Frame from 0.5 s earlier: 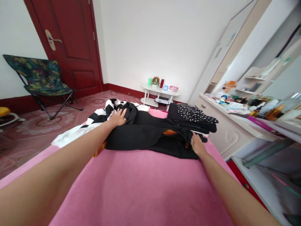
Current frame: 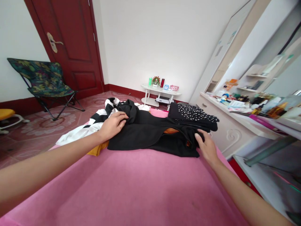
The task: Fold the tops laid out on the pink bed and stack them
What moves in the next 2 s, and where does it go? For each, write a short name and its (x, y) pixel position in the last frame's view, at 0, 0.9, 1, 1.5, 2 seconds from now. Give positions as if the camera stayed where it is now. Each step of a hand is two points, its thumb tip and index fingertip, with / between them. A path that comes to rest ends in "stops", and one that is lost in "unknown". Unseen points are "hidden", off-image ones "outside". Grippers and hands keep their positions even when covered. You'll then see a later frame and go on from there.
black long-sleeved top: (150, 133) (159, 131) (165, 152) (141, 211) (145, 188)
left hand: (126, 124)/(129, 119) (94, 92)/(100, 96) (68, 118)/(79, 121) outside (145, 142)/(151, 138)
right hand: (194, 136)/(195, 130) (264, 111)/(248, 110) outside/(275, 133) unknown

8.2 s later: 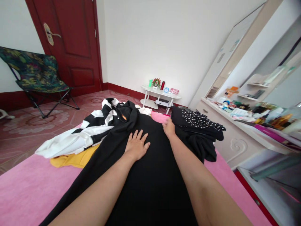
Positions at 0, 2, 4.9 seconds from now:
black long-sleeved top: (150, 169) (147, 221) outside
left hand: (150, 143)/(148, 134) (139, 153)/(143, 144) outside
right hand: (163, 125)/(164, 121) outside/(114, 220) (173, 144)/(175, 135)

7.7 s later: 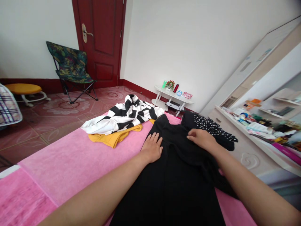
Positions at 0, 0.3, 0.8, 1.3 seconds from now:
black long-sleeved top: (172, 173) (169, 168) (168, 166) (169, 168)
right hand: (189, 140)/(189, 137) (163, 121)/(163, 124) (164, 121)/(166, 120) (163, 122)/(164, 118)

